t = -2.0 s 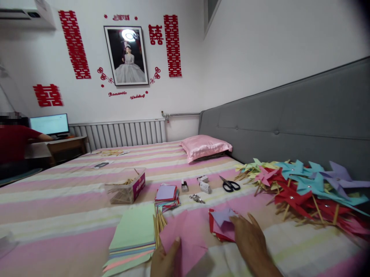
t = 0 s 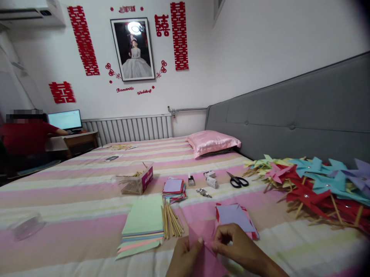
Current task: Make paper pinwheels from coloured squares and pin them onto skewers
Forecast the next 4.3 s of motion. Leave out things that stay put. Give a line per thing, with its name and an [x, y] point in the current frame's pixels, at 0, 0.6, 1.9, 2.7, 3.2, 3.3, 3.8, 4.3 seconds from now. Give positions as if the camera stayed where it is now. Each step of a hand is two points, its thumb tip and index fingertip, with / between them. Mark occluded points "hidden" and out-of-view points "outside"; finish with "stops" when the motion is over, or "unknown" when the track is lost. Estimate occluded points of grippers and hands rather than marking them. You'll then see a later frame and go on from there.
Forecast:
pink paper square: [205, 246] [207, 247] [188, 234] [193, 231] [196, 230] [196, 230] [198, 232] [201, 233]
left hand: [203, 236]/[212, 250] [210, 243]/[213, 243] [189, 227]/[188, 223] [198, 230]/[194, 237] [204, 230]/[203, 237] [204, 231]/[204, 236] [202, 231]/[200, 236] [204, 230]/[203, 230]
right hand: [211, 244]/[215, 252] [213, 243]/[216, 248] [213, 245]/[203, 235] [203, 235]/[206, 244] [204, 230]/[210, 241] [205, 230]/[211, 241] [204, 232]/[211, 239] [208, 226]/[213, 210]

